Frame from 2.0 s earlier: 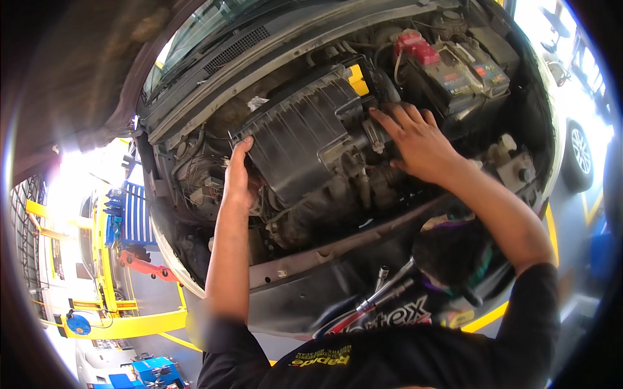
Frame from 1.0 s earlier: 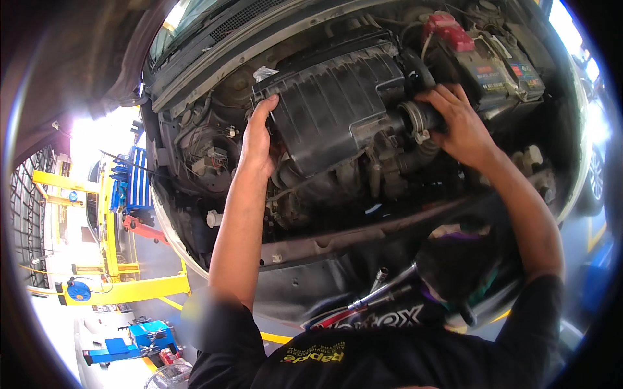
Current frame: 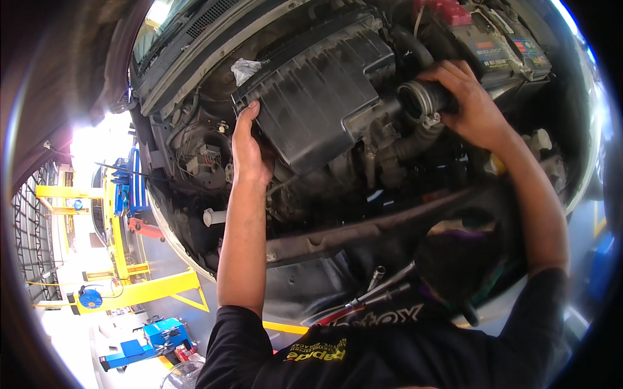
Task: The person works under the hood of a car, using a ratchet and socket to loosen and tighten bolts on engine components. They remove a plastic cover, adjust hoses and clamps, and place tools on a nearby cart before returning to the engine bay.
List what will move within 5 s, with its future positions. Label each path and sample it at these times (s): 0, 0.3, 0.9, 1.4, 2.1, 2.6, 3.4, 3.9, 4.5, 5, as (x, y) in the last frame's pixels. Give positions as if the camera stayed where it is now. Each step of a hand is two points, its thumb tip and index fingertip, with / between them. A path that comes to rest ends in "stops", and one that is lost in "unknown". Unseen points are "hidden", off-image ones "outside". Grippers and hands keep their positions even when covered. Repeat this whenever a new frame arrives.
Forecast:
black plastic air filter box: (316, 97) (318, 95) (329, 86) (321, 88) (318, 101) (320, 105) (288, 84) (297, 84) (300, 81) (292, 82)
ribbed black intake hose: (436, 99) (439, 98) (436, 98) (421, 95) (417, 101) (405, 106) (421, 94) stops
crumpled clear plastic bag: (246, 70) (246, 70) (246, 70) (246, 70) (246, 70) (246, 70) (246, 70) (230, 112) (233, 118) (230, 166)
left hand: (254, 103)/(267, 94) (257, 97)/(270, 90) (265, 80)/(279, 77) (260, 74)/(282, 73) (259, 70)/(271, 72) (256, 74)/(268, 74) (268, 84)/(244, 68) (238, 110)/(238, 95) (234, 103)/(235, 90) (234, 135)/(244, 117)
right hand: (443, 114)/(425, 76) (450, 113)/(430, 76) (447, 111)/(423, 71) (438, 103)/(418, 67) (422, 99)/(405, 62) (401, 93)/(395, 70) (298, 151)/(260, 96) (315, 139)/(271, 92) (323, 138)/(277, 99) (315, 128)/(271, 93)

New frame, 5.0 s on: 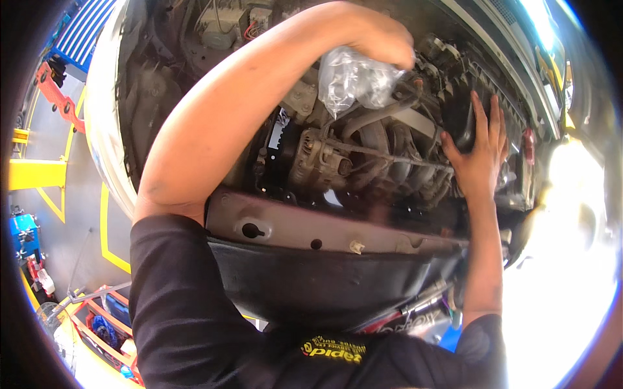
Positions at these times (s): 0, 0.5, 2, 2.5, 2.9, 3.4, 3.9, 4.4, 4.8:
black plastic air filter box: (472, 97) (490, 112) (502, 132) stops
crumpled clear plastic bag: (355, 81) (381, 104) (462, 230) (491, 313) (444, 368) (321, 385) (277, 373) (246, 374) (300, 378)
left hand: (404, 64)/(401, 53) (420, 89)/(414, 78) (466, 146)/(467, 128) (435, 354)/(440, 302) (411, 381)/(435, 333) (325, 380)/(336, 378) (290, 375)/(297, 364) (256, 366)/(288, 364) (331, 367)/(332, 346)
right hand: (448, 138)/(473, 94) (449, 132)/(473, 89) (458, 150)/(479, 107) (492, 298)/(490, 284) (432, 376)/(442, 348) outside outside outside (450, 318)/(462, 308)

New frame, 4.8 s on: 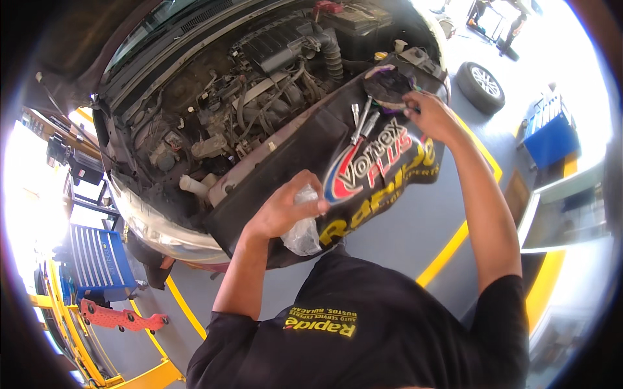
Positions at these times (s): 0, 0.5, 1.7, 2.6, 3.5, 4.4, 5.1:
crumpled clear plastic bag: (303, 226) (353, 149) (307, 32) (310, 38) (310, 44) (318, 48) (326, 47)
ratchet with extension and socket: (367, 109) (378, 91) hidden (308, 1) (309, 2) (312, 7) outside
left hand: (323, 205)/(316, 197) (371, 109)/(362, 110) (319, 7)/(316, 3) (319, 14)/(310, 14) (315, 18)/(313, 16) stops
right hand: (408, 112)/(408, 99) (408, 78)/(407, 73) outside outside (322, 4)/(321, 6) outside outside

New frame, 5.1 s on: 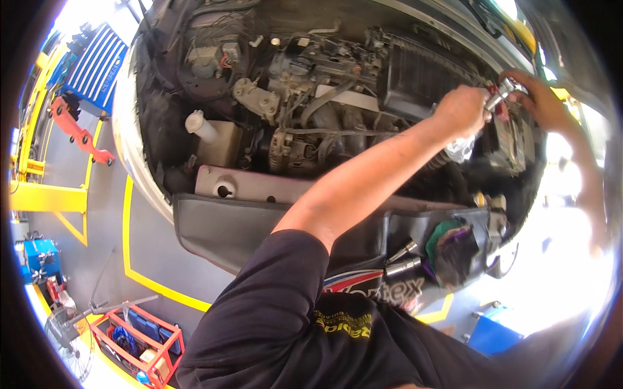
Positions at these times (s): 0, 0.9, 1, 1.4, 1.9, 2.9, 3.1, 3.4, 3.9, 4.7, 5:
crumpled clear plastic bag: (459, 146) (451, 141) (438, 135) (431, 133) (438, 138) (439, 139) (436, 141) (436, 140) (445, 149) (455, 154) (458, 157)
ratchet with extension and socket: (504, 89) (499, 96) (486, 78) (477, 73) (485, 81) (483, 77) (480, 75) (485, 77) (500, 88) (503, 88) (508, 96)
left hand: (487, 116)/(482, 109) (483, 120)/(484, 117) (470, 112)/(470, 108) (466, 111)/(466, 107) (471, 118)/(472, 116) (465, 115)/(467, 115) (465, 116)/(465, 114) (467, 117)/(467, 116) (476, 122)/(476, 122) (477, 122)/(475, 119) (481, 127)/(479, 122)
right hand: (509, 89)/(510, 83) (504, 102)/(508, 109) (485, 89)/(488, 89) (482, 98)/(476, 82) (489, 92)/(490, 91) (484, 87)/(487, 77) (491, 88)/(488, 77) (499, 88)/(499, 82) (509, 95)/(508, 87) (509, 89)/(508, 71) (512, 92)/(518, 91)

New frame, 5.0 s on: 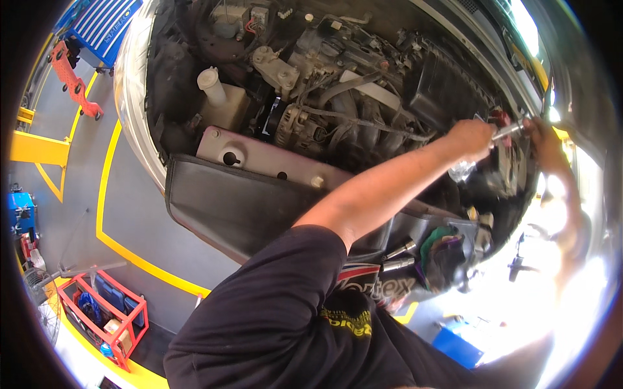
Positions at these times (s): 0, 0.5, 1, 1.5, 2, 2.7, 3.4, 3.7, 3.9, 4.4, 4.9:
crumpled clear plastic bag: (461, 169) (457, 166) (458, 168) (455, 164) (452, 165) (446, 157) (447, 154) (445, 153) stops
ratchet with extension and socket: (519, 124) (517, 124) (518, 122) (514, 118) (514, 119) (500, 111) (499, 104) (503, 100) (500, 110) (506, 103) (492, 111)
left hand: (488, 146)/(487, 142) (489, 144)/(487, 143) (486, 142)/(484, 140) (485, 141)/(482, 139) (484, 142)/(482, 140) (480, 140)/(480, 138) (476, 134)/(478, 135) (474, 134)/(476, 133) stops
right hand: (525, 122)/(528, 122) (522, 122)/(528, 120) (521, 117)/(524, 117) (517, 114)/(523, 115) (521, 116)/(522, 120) (511, 124)/(518, 125) (510, 111)/(511, 119) (513, 117)/(511, 119) (512, 119)/(511, 120) (521, 134)/(518, 133) (503, 121)/(508, 125)

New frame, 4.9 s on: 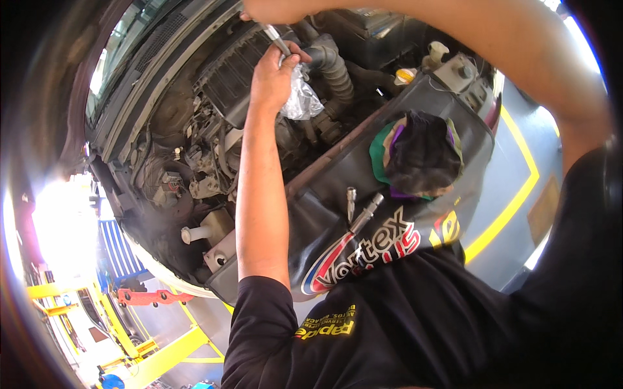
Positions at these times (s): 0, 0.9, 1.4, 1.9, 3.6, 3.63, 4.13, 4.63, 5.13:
crumpled clear plastic bag: (302, 98) (314, 96) (308, 101) (298, 121) (350, 137) (357, 136) (345, 173) (380, 190) (413, 172)
ratchet with extension and socket: (267, 28) (282, 6) (281, 28) (268, 25) (287, 30) (293, 20) (285, 29) (255, 11) (507, 296)
left hand: (297, 57)/(299, 52) (312, 50)/(311, 47) (306, 56)/(306, 51) (288, 76)/(286, 65) (343, 94)/(344, 86) (347, 94)/(347, 87) (342, 109)/(344, 92) (390, 136)/(379, 121) (424, 135)/(415, 122)
right hand: (276, 19)/(289, 8) outside (273, 7)/outside (274, 11)/outside outside outside (292, 4)/(272, 3) outside (512, 304)/(507, 305)

